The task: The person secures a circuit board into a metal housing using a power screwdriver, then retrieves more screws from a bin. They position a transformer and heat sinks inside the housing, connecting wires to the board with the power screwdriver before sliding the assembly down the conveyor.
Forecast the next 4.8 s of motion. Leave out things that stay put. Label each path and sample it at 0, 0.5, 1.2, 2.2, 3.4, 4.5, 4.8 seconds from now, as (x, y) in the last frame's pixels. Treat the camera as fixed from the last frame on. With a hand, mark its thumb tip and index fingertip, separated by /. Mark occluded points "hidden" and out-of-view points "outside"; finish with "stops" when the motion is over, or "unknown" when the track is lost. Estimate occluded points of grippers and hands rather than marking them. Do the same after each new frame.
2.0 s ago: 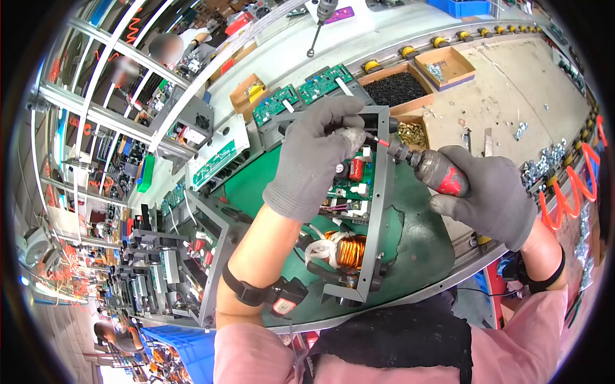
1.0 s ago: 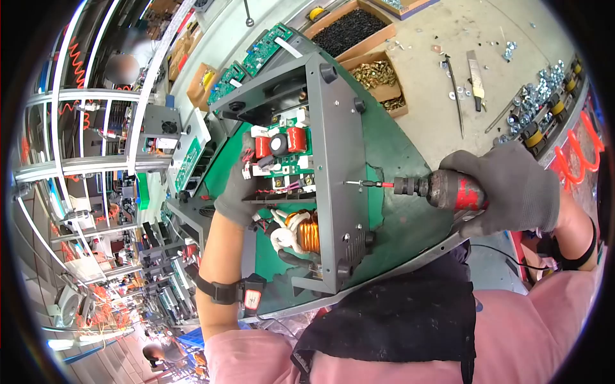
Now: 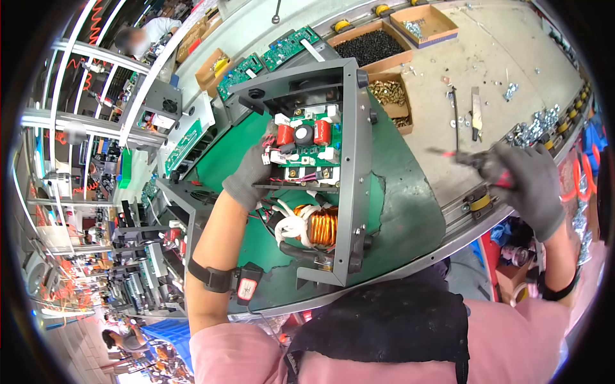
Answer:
red and gray power screwdriver: (494, 169) hidden hidden hidden (574, 225) (408, 252) (411, 251)
gray metal housing with circuit board and coil: (312, 171) (362, 142) (471, 88) (440, 57) stops
gray metal housing with circuit board and coil: (183, 230) (183, 230) (183, 230) (271, 181) (284, 163) (363, 116) (363, 116)
green conveyor pallet: (279, 202) (255, 205) (382, 139) (361, 164) (371, 147) (398, 98) (398, 98)
left hand: (291, 144)/(293, 135) (329, 109)/(343, 108) (135, 295)/(134, 276) (250, 270)/(254, 270) (260, 258)/(258, 246) (251, 157)/(255, 149) (271, 138)/(270, 130)
right hand: (501, 187)/(499, 146) (551, 160)/(561, 134) (525, 90)/(513, 68) (388, 147)/(402, 111) (559, 247)/(582, 233) (377, 258)/(401, 224) (380, 257)/(406, 225)

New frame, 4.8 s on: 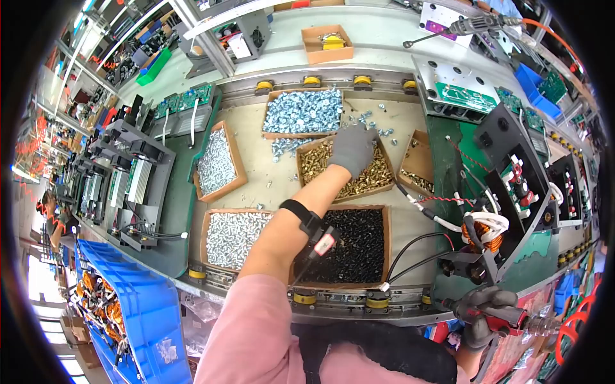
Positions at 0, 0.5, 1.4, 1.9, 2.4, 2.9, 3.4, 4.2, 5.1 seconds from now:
red and gray power screwdriver: (498, 318) (494, 321) (513, 340) (509, 333) (522, 328) (554, 313) hidden (584, 287) (582, 287)
gray metal housing with circuit board and coil: (504, 197) (504, 197) (504, 197) (504, 197) (504, 197) (504, 197) (503, 211) (497, 248) (484, 248)
brass screws: hidden (367, 123) (332, 171) (426, 250) (430, 253) (492, 257) (558, 243) (551, 221) (552, 232)
left hand: (369, 144)/(370, 136) (365, 131)/(365, 127) (330, 157)/(344, 155) (418, 235)/(427, 241) (437, 247)/(422, 254) (462, 230)/(444, 237) (493, 281)/(485, 274) (512, 280)/(483, 257) (467, 270)/(474, 266)
right hand: (473, 317)/(496, 298) (468, 324)/(491, 300) (494, 373)/(527, 336) (505, 380)/(552, 349) (522, 360)/(566, 316) unknown

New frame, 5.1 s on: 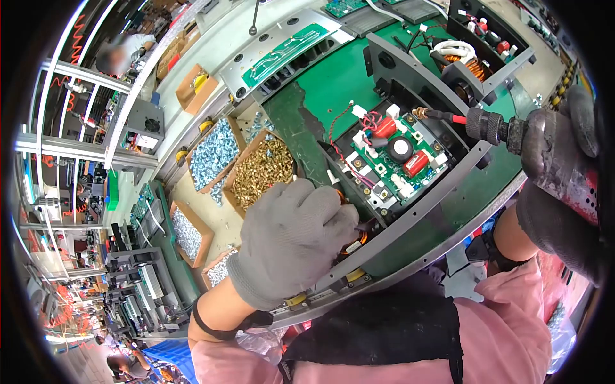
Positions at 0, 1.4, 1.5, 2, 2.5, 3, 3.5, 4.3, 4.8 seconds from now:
red and gray power screwdriver: (569, 163) (454, 113) (462, 99) (367, 219) (342, 182) (464, 85) (369, 121) (460, 44) (487, 78)
gray metal housing with circuit board and coil: (386, 178) (387, 170) (390, 165) (384, 163) (386, 177) (386, 177) (386, 177) (386, 177) (400, 197)
brass screws: (419, 113) hidden hidden hidden hidden (323, 110) (311, 123) (302, 97) (337, 120)
left hand: (343, 228)/(337, 224) (354, 209)/(354, 203) (354, 209)/(354, 201) (357, 215)/(350, 214) (297, 124)/(318, 116) (310, 87)/(338, 103) (288, 82)/(335, 118) (337, 178)/(329, 172) (356, 218)/(358, 215)

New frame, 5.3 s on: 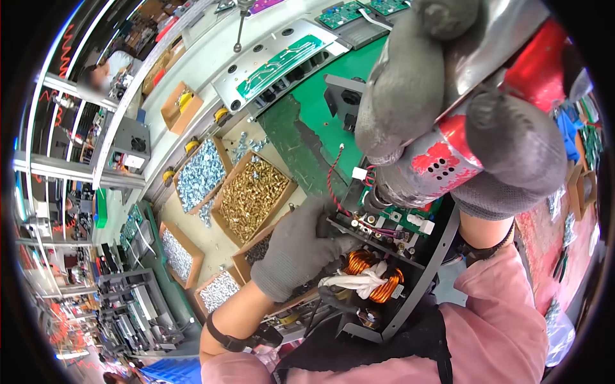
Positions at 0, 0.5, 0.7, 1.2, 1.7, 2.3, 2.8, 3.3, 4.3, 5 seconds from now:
red and gray power screwdriver: (456, 144) (363, 189) (300, 264) (284, 311) outside (579, 296) hidden (585, 116) (547, 77) (555, 78)
gray metal housing with circuit board and coil: (430, 33) (430, 33) (430, 33) (430, 33) (430, 33) (430, 33) (430, 33) (462, 82) (467, 70) (469, 85)
gray metal housing with circuit board and coil: (386, 230) (379, 234) (374, 240) (300, 259) stops
brass screws: hidden hidden hidden hidden (217, 211) (388, 96) hidden hidden hidden hidden
left hand: (352, 237)/(346, 211) (351, 249)/(346, 175) (354, 249)/(343, 175) (276, 195)/(293, 179) (188, 182)/(231, 207) (376, 54)/(393, 108) (386, 59)/(367, 66) (415, 97)/(404, 103) (436, 121)/(424, 105) (432, 130)/(433, 123)
right hand: (361, 119)/(350, 79) (331, 227)/(301, 119) (293, 303)/(270, 217) (293, 340)/(236, 222) unknown

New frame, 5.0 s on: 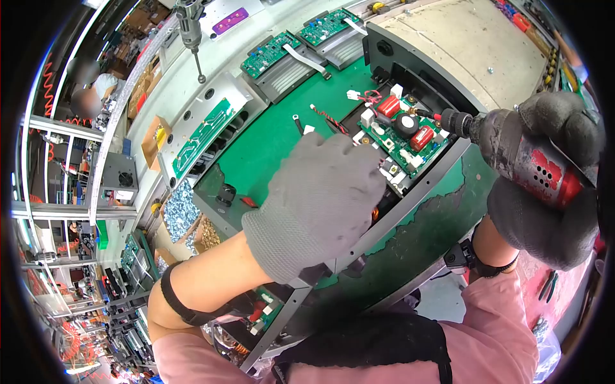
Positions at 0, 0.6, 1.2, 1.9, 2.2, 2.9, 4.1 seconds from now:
red and gray power screwdriver: (538, 165) (474, 138) (366, 139) (468, 108) (445, 101) (505, 93) (524, 106)
gray metal housing with circuit board and coil: (392, 161) (380, 164) (359, 181) (368, 170) stops
brass screws: hidden hidden hidden (324, 113) (307, 117) (290, 109) hidden
left hand: (357, 203)/(356, 197) (348, 207)/(356, 197) (349, 201)/(352, 191) (310, 109)/(332, 118) (285, 99)/(329, 136) (287, 112)/(271, 123) (299, 144)/(309, 133)

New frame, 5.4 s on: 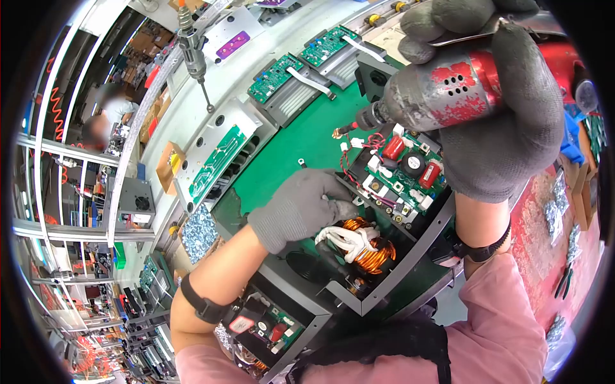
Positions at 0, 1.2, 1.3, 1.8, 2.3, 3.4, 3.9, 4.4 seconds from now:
red and gray power screwdriver: (461, 88) (433, 84) (423, 88) (301, 134) (526, 138) hidden hidden hidden
gray metal housing with circuit board and coil: (389, 202) (401, 212) (393, 214) (373, 222) (348, 253) (419, 151) (456, 89) (484, 145)
gray metal housing with circuit board and coil: (269, 324) (269, 324) (269, 324) (269, 324) (269, 324) (267, 323) (211, 308) (312, 317)
left hand: (356, 215)/(350, 208) (349, 148)/(359, 126) (349, 145)/(357, 125) (327, 149)/(339, 117) (205, 274)/(203, 244) (256, 332)/(259, 318) (215, 321)/(209, 316) (293, 326)/(298, 326)
right hand: (452, 79)/(434, 42) (369, 130)/(366, 42) (355, 134)/(360, 47) (264, 202)/(255, 140) (487, 137)/(432, 5) (374, 73)/(378, 63) (516, 56)/(505, 43) (544, 156)/(547, 142)

